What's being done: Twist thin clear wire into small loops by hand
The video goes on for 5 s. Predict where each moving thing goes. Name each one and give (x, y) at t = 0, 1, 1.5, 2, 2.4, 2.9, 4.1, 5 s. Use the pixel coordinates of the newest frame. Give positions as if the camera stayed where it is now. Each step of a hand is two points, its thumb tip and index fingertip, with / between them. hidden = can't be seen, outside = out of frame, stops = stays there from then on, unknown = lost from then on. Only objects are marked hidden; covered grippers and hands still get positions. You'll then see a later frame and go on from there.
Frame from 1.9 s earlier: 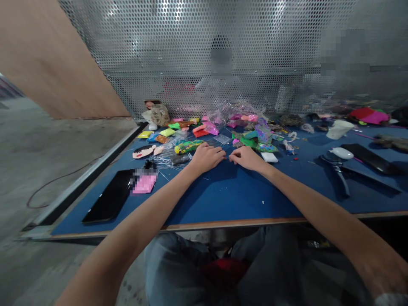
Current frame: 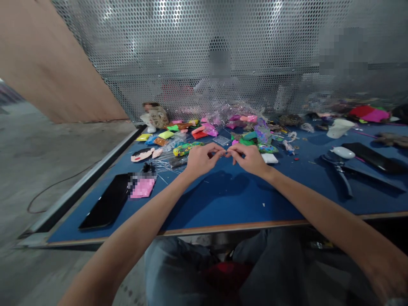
thin clear wire: (226, 153) (226, 147) (227, 152) (230, 153) (228, 152) (227, 153) (224, 164) (223, 167)
right hand: (230, 152)/(227, 156) (232, 147)/(228, 145) (233, 144)/(233, 145) (232, 148)/(230, 148) (231, 149)/(227, 148) (230, 150)/(226, 149) (229, 152)/(226, 155) (229, 155)/(225, 158)

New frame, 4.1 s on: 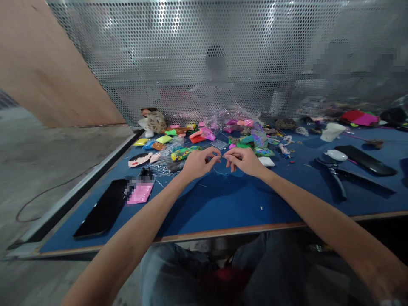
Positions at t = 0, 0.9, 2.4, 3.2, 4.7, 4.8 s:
left hand: (220, 158)/(220, 157) (220, 160)/(223, 159) (220, 157)/(218, 157) (221, 159)/(220, 156) (220, 163)/(224, 165) (221, 163)/(224, 164)
right hand: (227, 157)/(224, 160) (227, 159)/(223, 162) (228, 160)/(225, 165) (228, 158)/(224, 162) (230, 166)/(226, 164) (231, 164)/(227, 163)

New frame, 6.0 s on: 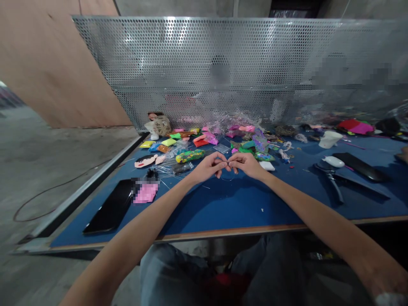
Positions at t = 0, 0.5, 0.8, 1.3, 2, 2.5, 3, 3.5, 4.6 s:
thin clear wire: (227, 172) (228, 167) (227, 167) (227, 165) (227, 164) (228, 164) (229, 163) (230, 161) (228, 172)
left hand: (228, 164)/(225, 163) (227, 163)/(225, 163) (228, 162)/(227, 164) (227, 161)/(226, 163) (228, 161)/(226, 162) (228, 163)/(228, 161) (229, 163)/(229, 161) (229, 162)/(230, 161) (230, 176)/(226, 178)
right hand: (229, 164)/(229, 165) (230, 163)/(230, 161) (230, 163)/(230, 162) (229, 163)/(231, 164) (229, 162)/(232, 163) (230, 161)/(231, 162) (230, 162)/(231, 163) (231, 159)/(230, 161) (229, 172)/(227, 173)

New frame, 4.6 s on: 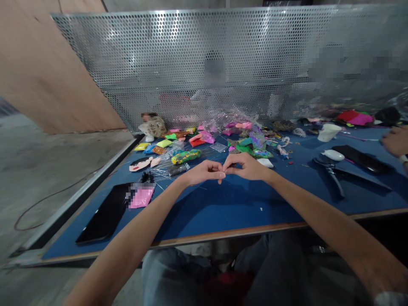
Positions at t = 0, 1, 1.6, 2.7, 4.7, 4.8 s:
thin clear wire: (224, 173) (224, 173) (224, 164) hidden (234, 147) (239, 142)
left hand: (226, 176)/(222, 179) (225, 178)/(222, 180) (224, 167)/(223, 163) (212, 171)/(211, 171) (128, 190)/(112, 177) (129, 201)/(112, 189)
right hand: (225, 172)/(223, 173) (225, 171)/(225, 172) (226, 162)/(226, 162) (225, 164)/(225, 162) (248, 131)/(249, 135) (254, 128)/(253, 131)

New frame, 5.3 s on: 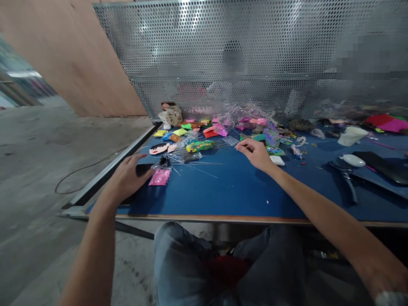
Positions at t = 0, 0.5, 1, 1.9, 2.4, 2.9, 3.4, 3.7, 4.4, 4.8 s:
thin clear wire: (232, 149) (245, 135) (237, 142) (239, 143) (236, 145) (236, 151) (236, 152) (238, 144) (242, 138) (239, 140)
left hand: (157, 169)/(151, 156) (241, 139)/(244, 138) (220, 128)/(227, 131) (228, 132)/(230, 147) (234, 146)/(230, 153) (233, 151)/(229, 156) (229, 151)/(224, 157) (233, 148)/(229, 155) (233, 139)/(234, 148) (231, 136)/(232, 146)
right hand: (238, 147)/(237, 148) (255, 133)/(252, 132) (246, 142)/(242, 140) (255, 136)/(247, 145) (246, 143)/(241, 148) (244, 151)/(239, 157) (246, 153)/(244, 158) (246, 144)/(242, 150) (257, 131)/(255, 136) (252, 134)/(251, 141)

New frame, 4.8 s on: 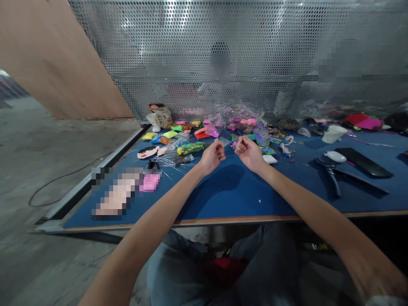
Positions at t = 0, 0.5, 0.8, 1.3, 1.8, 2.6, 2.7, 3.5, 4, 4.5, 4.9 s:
thin clear wire: (230, 142) (229, 143) (229, 146) (229, 149) (228, 148) (229, 151) stops
left hand: (222, 138)/(223, 148) (225, 142)/(227, 146) (226, 146)/(228, 150) (228, 148)/(228, 154) (228, 147)/(227, 157) (228, 148)/(227, 156) (229, 150)/(227, 157) (231, 155)/(229, 155) (231, 158)/(227, 157) (229, 156)/(227, 155) (227, 156)/(226, 155)
right hand: (243, 135)/(242, 143) (235, 143)/(232, 144) (232, 147)/(229, 148) (232, 149)/(233, 158) (231, 150)/(229, 153) stops

